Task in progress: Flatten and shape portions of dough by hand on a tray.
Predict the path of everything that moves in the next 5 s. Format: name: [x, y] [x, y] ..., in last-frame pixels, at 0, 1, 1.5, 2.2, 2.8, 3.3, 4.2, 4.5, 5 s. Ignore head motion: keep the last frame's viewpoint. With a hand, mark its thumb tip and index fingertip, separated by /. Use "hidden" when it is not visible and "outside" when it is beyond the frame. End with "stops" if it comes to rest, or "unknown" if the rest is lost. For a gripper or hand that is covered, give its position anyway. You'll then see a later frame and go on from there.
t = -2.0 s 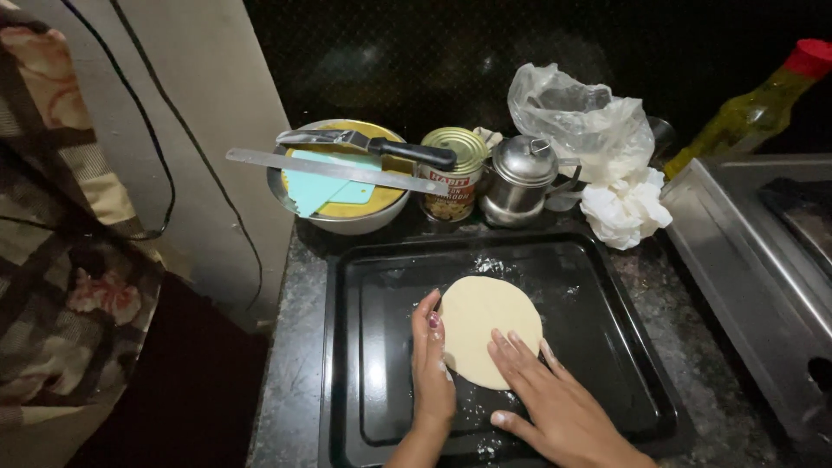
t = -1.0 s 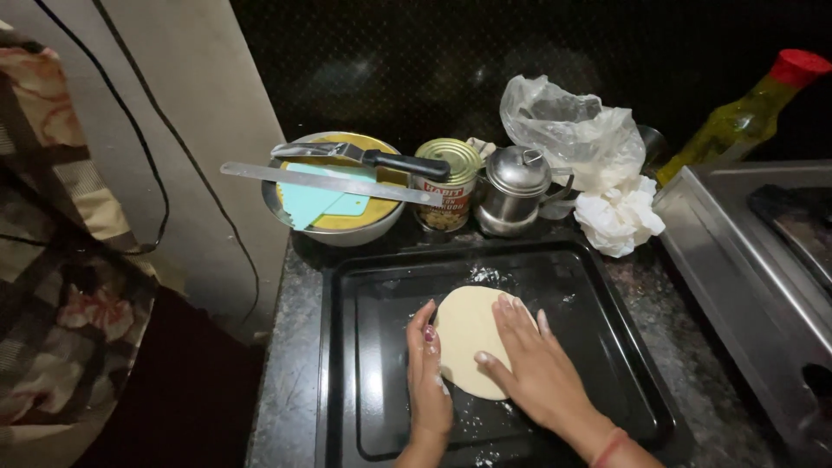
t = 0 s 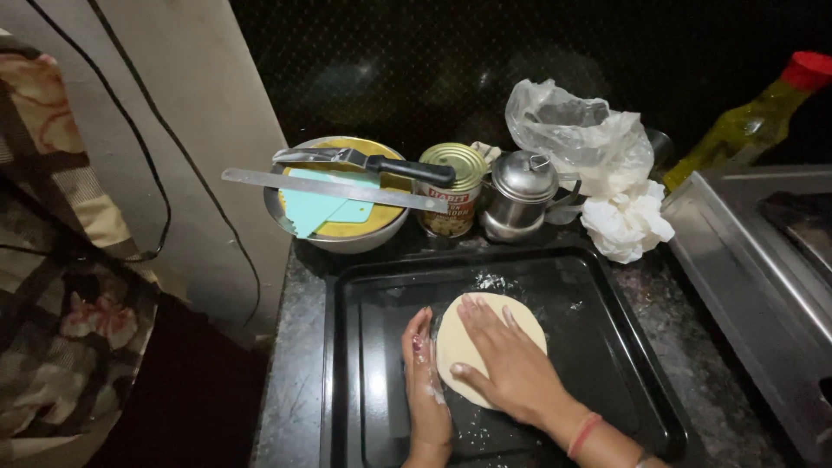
left hand: [416, 341]/[423, 312] [391, 339]/[416, 311] [388, 336]/[417, 310] [394, 334]/[418, 308] [380, 334]/[414, 307] [387, 334]/[416, 310] [382, 334]/[413, 308] [385, 336]/[413, 310] [403, 341]/[406, 307]
right hand: [453, 367]/[466, 304] [493, 335]/[496, 316] [516, 346]/[519, 312] [487, 311]/[489, 278] [509, 302]/[509, 283] [500, 340]/[498, 303] [545, 330]/[545, 305] [461, 373]/[459, 314] [447, 386]/[442, 322]

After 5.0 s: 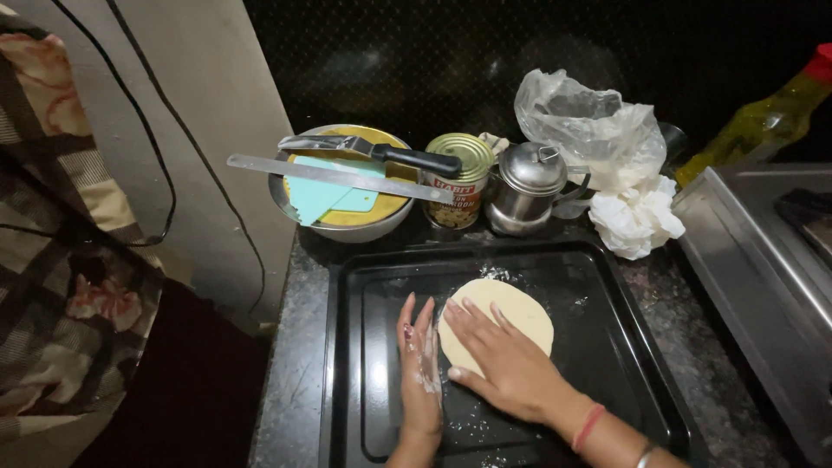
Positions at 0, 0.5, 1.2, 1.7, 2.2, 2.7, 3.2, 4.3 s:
left hand: [408, 330]/[411, 296] [414, 330]/[418, 297] [419, 323]/[428, 294] [491, 348]/[465, 308] [531, 374]/[496, 316] [439, 308]/[426, 279] [418, 308]/[415, 285] [431, 311]/[444, 285]
right hand: [451, 376]/[448, 311] [459, 393]/[448, 329] [479, 430]/[461, 359] [505, 410]/[496, 364] [517, 384]/[513, 322] [512, 314]/[526, 295] [561, 323]/[575, 300] [512, 306]/[526, 282]

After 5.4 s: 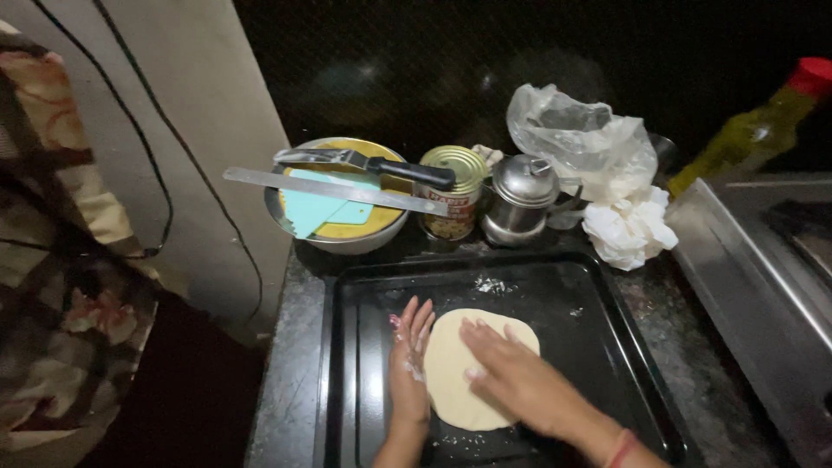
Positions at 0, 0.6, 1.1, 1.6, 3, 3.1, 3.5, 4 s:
large portion of pale dough: [476, 369] [477, 375] [488, 343] [482, 355] [488, 346] [488, 346] [485, 350] [486, 339]
left hand: [392, 324]/[416, 298] [382, 315]/[414, 293] stops
right hand: [469, 380]/[464, 327] [486, 350]/[485, 332] [542, 322]/[549, 304] [493, 331]/[492, 314] [550, 317]/[555, 298] [546, 325]/[552, 307] [492, 329]/[497, 306] [555, 328]/[560, 312]

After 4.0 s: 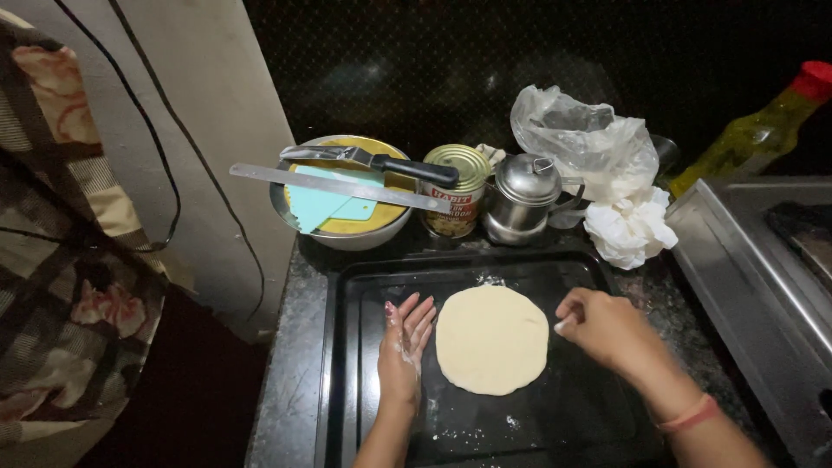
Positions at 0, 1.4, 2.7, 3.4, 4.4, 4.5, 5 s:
large portion of pale dough: [491, 339] [482, 357] [496, 277] [482, 344] [499, 343] [499, 347] [484, 343]
left hand: [386, 308]/[417, 296] [386, 314]/[417, 299] [390, 326]/[447, 319] [453, 333]/[475, 327] [464, 301]/[493, 309] [466, 300]/[493, 318] [457, 288]/[483, 313]
right hand: [560, 329]/[565, 313] [498, 345]/[499, 319] [517, 311]/[487, 282] [534, 343]/[527, 323] [502, 326]/[484, 313] [492, 332]/[483, 319] [492, 362]/[483, 299]

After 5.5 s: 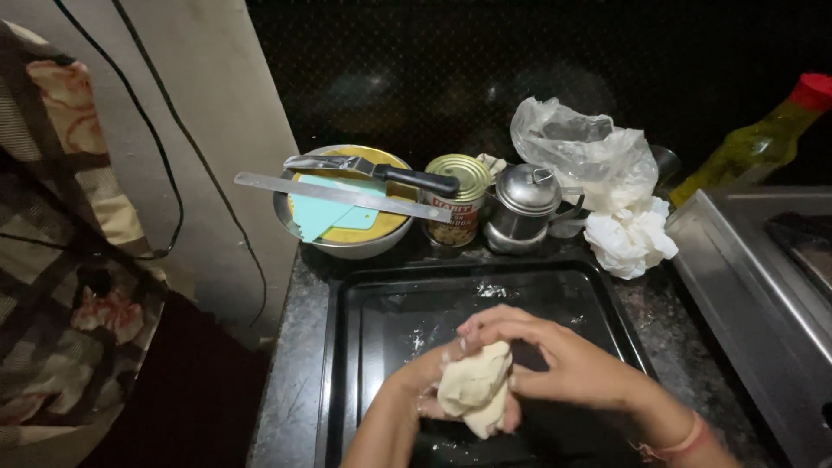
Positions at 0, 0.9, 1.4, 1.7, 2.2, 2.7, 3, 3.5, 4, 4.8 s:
large portion of pale dough: [476, 386] [418, 325] [484, 324] [460, 309] stops
small piece of pale dough: hidden [566, 306] [547, 313] [509, 348] [492, 339] [498, 302] [511, 301] [475, 290] [494, 309] [509, 309]
left hand: [466, 331]/[503, 378] [379, 277]/[443, 290] [472, 284]/[472, 283] [483, 318]/[521, 326] [456, 300]/[503, 308] [493, 291]/[506, 306] [522, 303]/[528, 299] [481, 294]/[461, 275] [477, 298]/[495, 306] [419, 271]/[439, 288]
right hand: [506, 370]/[472, 349] [595, 300]/[557, 293] [549, 310]/[533, 298] [532, 301]/[508, 279] [498, 363]/[488, 312] [521, 302]/[510, 289] [507, 304]/[496, 290] [501, 278]/[484, 275] [490, 323]/[470, 289] [515, 303]/[499, 300]

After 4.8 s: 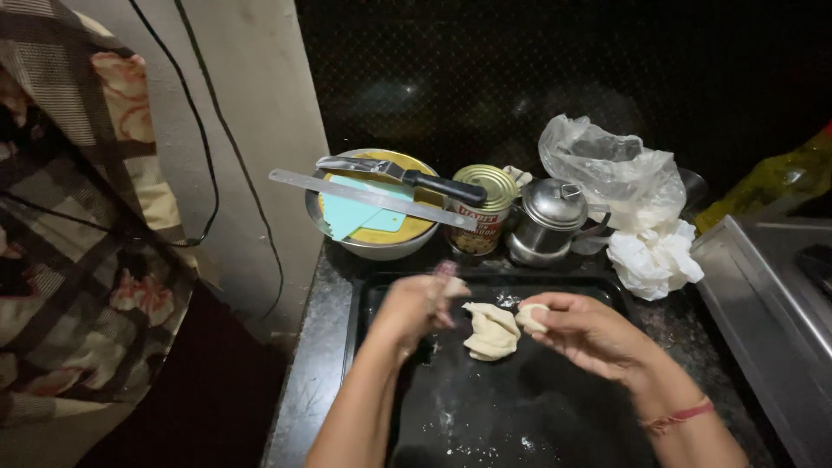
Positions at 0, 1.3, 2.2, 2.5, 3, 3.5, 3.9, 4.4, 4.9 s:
large portion of pale dough: [491, 331] [505, 353] [517, 367] [521, 372] [521, 372] [511, 353] [504, 353] stops
small piece of pale dough: [532, 319] [455, 338] [517, 345] [503, 341] [504, 353] [436, 323] [434, 297] [465, 240] [459, 244]
left hand: [444, 274]/[461, 293] [461, 311]/[471, 315] [517, 317]/[535, 337] [491, 308]/[518, 326] [510, 330]/[516, 350] [444, 301]/[454, 296] [433, 278]/[445, 278] [395, 206]/[378, 191] [323, 210]/[341, 240]
right hand: [539, 313]/[521, 309] [519, 341]/[513, 321] [531, 315]/[531, 300] [519, 333]/[514, 306] [526, 349]/[523, 335] [523, 332]/[521, 325] [507, 341]/[511, 327] [480, 230]/[457, 224] [462, 234]/[442, 228]

